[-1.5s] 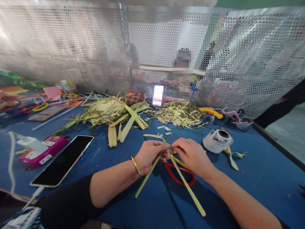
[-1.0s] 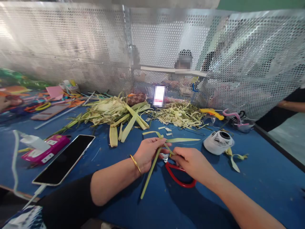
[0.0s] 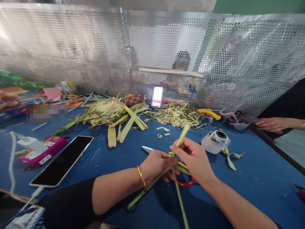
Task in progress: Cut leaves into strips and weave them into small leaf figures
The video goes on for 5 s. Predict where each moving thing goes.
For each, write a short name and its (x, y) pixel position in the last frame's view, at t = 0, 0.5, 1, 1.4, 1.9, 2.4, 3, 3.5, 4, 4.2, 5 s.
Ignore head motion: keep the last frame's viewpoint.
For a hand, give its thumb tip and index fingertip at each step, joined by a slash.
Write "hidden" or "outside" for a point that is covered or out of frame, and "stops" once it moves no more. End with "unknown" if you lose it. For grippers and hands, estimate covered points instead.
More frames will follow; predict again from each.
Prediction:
woven green leaf strips: (172, 159) (160, 145) (162, 147) (165, 146) (166, 146) (166, 145) (167, 146) (171, 151) (173, 149) (172, 148) (170, 144)
left hand: (180, 158)/(179, 168) (161, 138)/(166, 142) (166, 140)/(169, 145) (165, 138)/(169, 144) (166, 139)/(170, 145) (165, 138)/(171, 144) (175, 141)/(171, 153) (179, 149)/(173, 156) (177, 155)/(173, 161) (175, 152)/(174, 157) (172, 147)/(172, 146)
right hand: (172, 147)/(173, 152) (166, 162)/(161, 159) (159, 166)/(153, 162) (177, 144)/(175, 148) (171, 145)/(169, 148) (168, 146)/(173, 154) (176, 150)/(172, 150) (174, 145)/(176, 153) (176, 142)/(179, 152) (175, 142)/(177, 151) (177, 141)/(177, 145)

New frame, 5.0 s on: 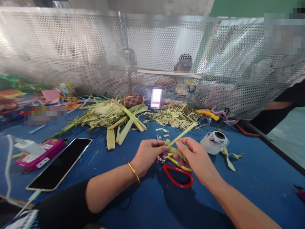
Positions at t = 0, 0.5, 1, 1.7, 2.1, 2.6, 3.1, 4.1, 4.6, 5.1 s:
woven green leaf strips: (169, 145) (168, 145) (169, 145) (170, 147) (171, 151) (177, 162) (180, 169) (173, 152) (176, 162) (174, 154)
left hand: (171, 148)/(171, 147) (170, 146)/(166, 147) (170, 148)/(167, 148) (169, 148)/(168, 149) (173, 156)/(171, 156) (176, 167)/(178, 168) (182, 177)/(180, 178) (176, 156)/(171, 160) (178, 167)/(176, 171) (177, 161)/(174, 163)
right hand: (176, 143)/(176, 146) (182, 149)/(176, 150) (179, 148)/(182, 156) (179, 152)/(182, 159) (175, 151)/(176, 156) (172, 150)/(177, 156) (185, 134)/(186, 140) (180, 147)/(178, 153) (171, 152)/(176, 158) (179, 143)/(177, 144)

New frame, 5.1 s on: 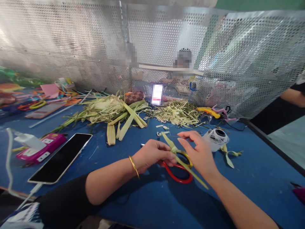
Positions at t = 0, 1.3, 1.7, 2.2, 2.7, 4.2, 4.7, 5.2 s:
woven green leaf strips: (174, 151) (166, 141) (164, 140) (169, 146) (170, 152) (170, 153) (167, 145) (166, 137)
left hand: (178, 157)/(174, 159) (171, 143)/(169, 145) (169, 142)/(168, 144) (173, 142)/(165, 150) (179, 154)/(170, 159) (178, 149)/(174, 159) (173, 145)/(168, 151) (170, 139)/(172, 142)
right hand: (179, 140)/(178, 141) (161, 173)/(160, 175) (162, 175)/(158, 166) (175, 141)/(174, 146) (171, 143)/(178, 155) (178, 145)/(177, 150) (170, 153)/(175, 163) (177, 149)/(172, 143)

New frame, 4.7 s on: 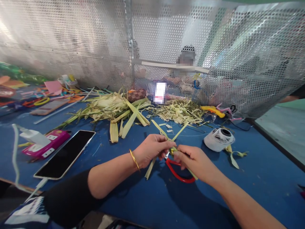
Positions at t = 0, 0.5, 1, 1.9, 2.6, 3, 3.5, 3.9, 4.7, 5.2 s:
woven green leaf strips: (171, 144) (170, 136) (171, 141) (170, 142) (176, 151) (175, 149) (171, 146) (177, 159) (171, 148) (169, 144)
left hand: (177, 144)/(172, 149) (175, 138)/(177, 141) (177, 145)/(177, 143) (173, 141)/(172, 145) (181, 150)/(176, 157) (178, 146)/(177, 154) (173, 145)/(175, 151) (189, 174)/(184, 184) (172, 144)/(174, 155) (171, 139)/(176, 143)
right hand: (174, 152)/(179, 162) (181, 148)/(177, 142) (175, 160)/(168, 156) (175, 152)/(182, 164) (180, 142)/(180, 147) (181, 139)/(179, 146) (179, 149)/(178, 154) (174, 150)/(176, 156) (180, 152)/(176, 154) (177, 152)/(173, 152)

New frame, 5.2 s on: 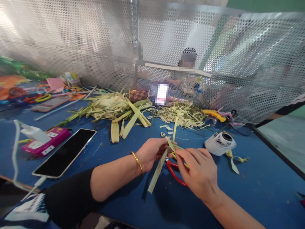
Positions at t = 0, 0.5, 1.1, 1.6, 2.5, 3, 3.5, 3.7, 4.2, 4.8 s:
woven green leaf strips: (171, 146) (172, 147) (172, 144) (177, 151) (168, 143) (177, 149) (172, 143) (170, 143) (170, 141) (174, 143)
left hand: (172, 141)/(178, 145) (172, 148)/(180, 146) (178, 144)/(178, 145) (182, 146)/(180, 153) (174, 142)/(171, 144) (180, 153)/(180, 153) (175, 142)/(171, 145) (175, 141)/(170, 144) (175, 140)/(172, 143) (176, 145)/(174, 146)
right hand: (179, 155)/(175, 154) (180, 153)/(175, 153) (170, 164)/(162, 160) (182, 144)/(181, 150) (175, 156)/(166, 155) (181, 145)/(182, 152) (183, 146)/(182, 145) (179, 148)/(176, 148) (179, 143)/(175, 148) (183, 150)/(190, 162)

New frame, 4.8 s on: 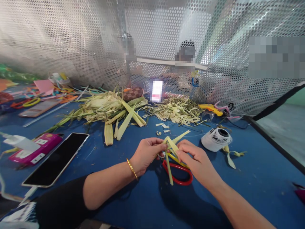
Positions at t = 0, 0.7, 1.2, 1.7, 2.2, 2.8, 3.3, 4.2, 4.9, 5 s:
woven green leaf strips: (168, 144) (171, 147) (176, 160) (179, 164) (176, 162) (175, 161) (167, 146) (166, 145) stops
left hand: (171, 145)/(168, 146) (171, 151)/(173, 151) (176, 164)/(175, 169) (178, 165)/(179, 171) (182, 170)/(173, 176) (181, 169)/(176, 176) (175, 150)/(169, 156) (175, 149)/(169, 152) (171, 146)/(171, 147) (169, 145)/(170, 147)
right hand: (177, 150)/(184, 163) (173, 150)/(176, 156) (172, 148)/(179, 158) (183, 137)/(184, 145) (184, 137)/(183, 143) (185, 136)/(185, 141) (194, 130)/(182, 138) (164, 162)/(158, 160) (161, 174)/(156, 167) (161, 175)/(155, 168)

